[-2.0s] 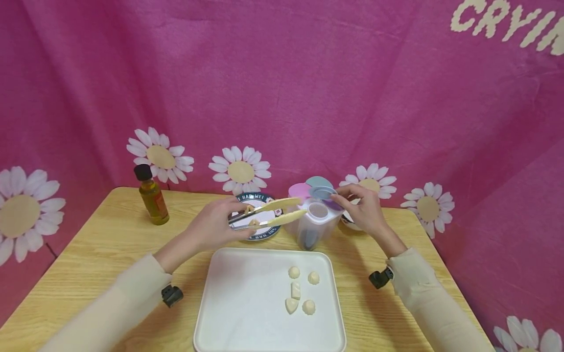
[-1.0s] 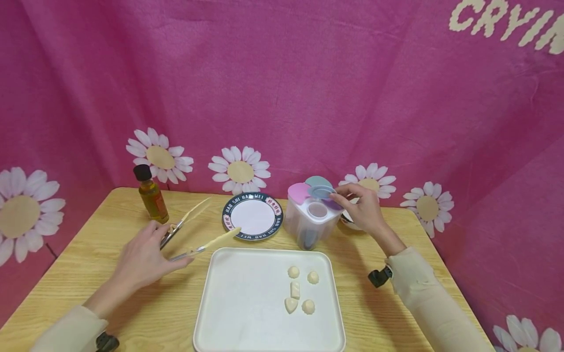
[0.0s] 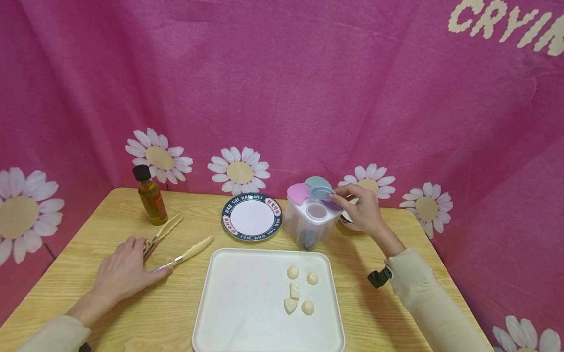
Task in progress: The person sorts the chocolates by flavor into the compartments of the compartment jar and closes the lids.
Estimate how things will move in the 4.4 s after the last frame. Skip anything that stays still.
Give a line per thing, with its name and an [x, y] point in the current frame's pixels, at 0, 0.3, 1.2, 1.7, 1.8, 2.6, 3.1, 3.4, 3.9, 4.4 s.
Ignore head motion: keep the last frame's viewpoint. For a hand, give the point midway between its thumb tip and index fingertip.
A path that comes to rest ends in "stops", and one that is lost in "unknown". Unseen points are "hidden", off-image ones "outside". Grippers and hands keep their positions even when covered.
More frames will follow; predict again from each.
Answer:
left hand: [169, 255] [168, 256] [251, 214] [296, 201] [302, 198] [316, 202] [315, 210] [314, 214] stops
right hand: [333, 196] [333, 196] [333, 197] [332, 200] [332, 201] [329, 206] [325, 213] [323, 217] stops

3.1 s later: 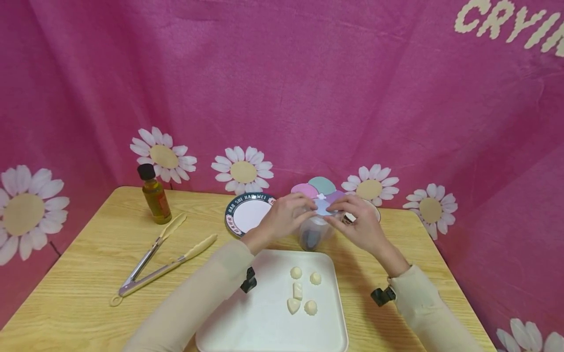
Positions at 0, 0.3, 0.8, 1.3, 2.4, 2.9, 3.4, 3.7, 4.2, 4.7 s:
left hand: [319, 211] [318, 214] [317, 216] [318, 217] [329, 218] [319, 213] [309, 205] [305, 200] [313, 206] [314, 205]
right hand: [328, 213] [327, 217] [327, 217] [327, 219] [335, 200] [339, 204] [339, 213] [333, 216] [328, 213] [325, 214]

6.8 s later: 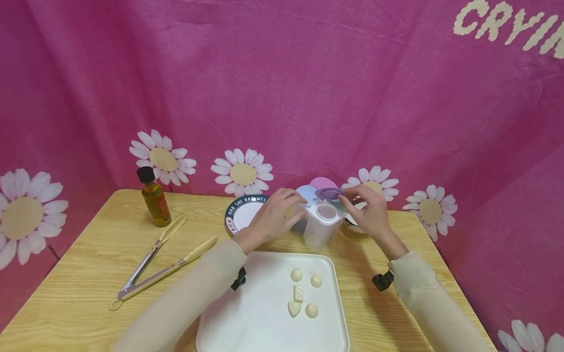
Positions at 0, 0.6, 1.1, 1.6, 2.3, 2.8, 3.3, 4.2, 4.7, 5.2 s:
metal tongs with yellow tips: [164, 260] [164, 260] [164, 260] [165, 259] [166, 259] [167, 249] [203, 268] [246, 309] [249, 308] [250, 294]
heart-shaped white chocolate: [294, 308] [294, 308] [294, 308] [294, 308] [294, 308] [294, 308] [294, 308] [294, 308] [294, 309] [297, 291]
left hand: [309, 208] [252, 212] [181, 230] [173, 246] [178, 252] [182, 243] [217, 262] [255, 303] [258, 304] [260, 289]

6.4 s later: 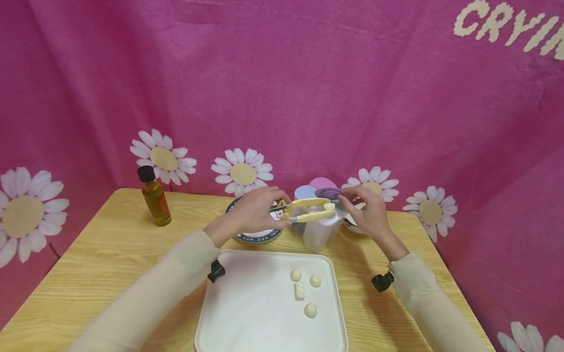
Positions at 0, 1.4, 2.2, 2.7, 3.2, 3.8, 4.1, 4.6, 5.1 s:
metal tongs with yellow tips: [285, 212] [254, 259] [253, 289] [256, 290] [259, 275] [273, 225] [281, 213] stops
heart-shaped white chocolate: [329, 206] [314, 241] [314, 241] [314, 241] [314, 241] [314, 241] [314, 241] [314, 241] hidden
rectangular white chocolate: [300, 290] [300, 290] [300, 290] [301, 291] [304, 275] [321, 221] [326, 208] [327, 207] [310, 238]
left hand: [292, 213] [262, 256] [263, 284] [265, 285] [267, 271] [278, 225] [286, 215] [290, 213] [286, 217]

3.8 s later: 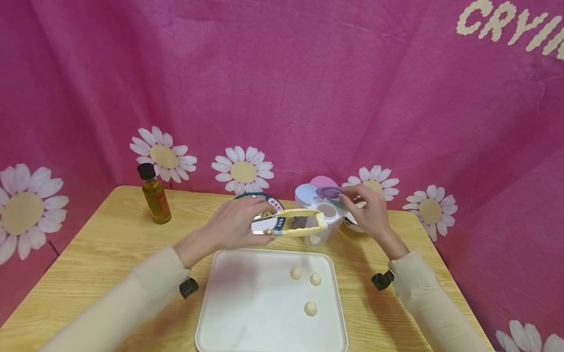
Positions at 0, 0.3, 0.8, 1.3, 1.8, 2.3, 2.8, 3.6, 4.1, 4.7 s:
metal tongs with yellow tips: [274, 224] [281, 212] [283, 210] [281, 214] [259, 240] [251, 265] [254, 272] [256, 271] [259, 259] [277, 217]
rectangular white chocolate: [322, 220] [326, 207] [328, 205] [310, 237] stops
round white chocolate: [296, 273] [296, 273] [296, 273] [296, 273] [296, 273] [296, 273] [296, 273] [296, 271] [300, 259] [322, 212]
left hand: [279, 224] [287, 213] [291, 212] [287, 216] [268, 240] [260, 262] [264, 269] [265, 268] [269, 258] [284, 219]

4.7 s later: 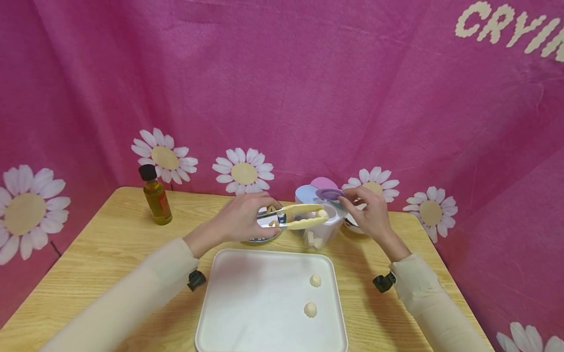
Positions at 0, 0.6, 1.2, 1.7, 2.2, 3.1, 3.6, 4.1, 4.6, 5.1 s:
metal tongs with yellow tips: [277, 218] [288, 212] [283, 212] [266, 234] [262, 272] [267, 298] [269, 292] [272, 267] [280, 229] [285, 210]
round white chocolate: [322, 213] [330, 207] [318, 239] stops
round white chocolate: [310, 309] [310, 309] [310, 309] [310, 309] [310, 309] [310, 309] [313, 299] [317, 270] [325, 226] [328, 207]
left hand: [284, 220] [295, 213] [291, 213] [275, 234] [271, 270] [276, 294] [278, 289] [281, 264] [287, 229] [293, 211]

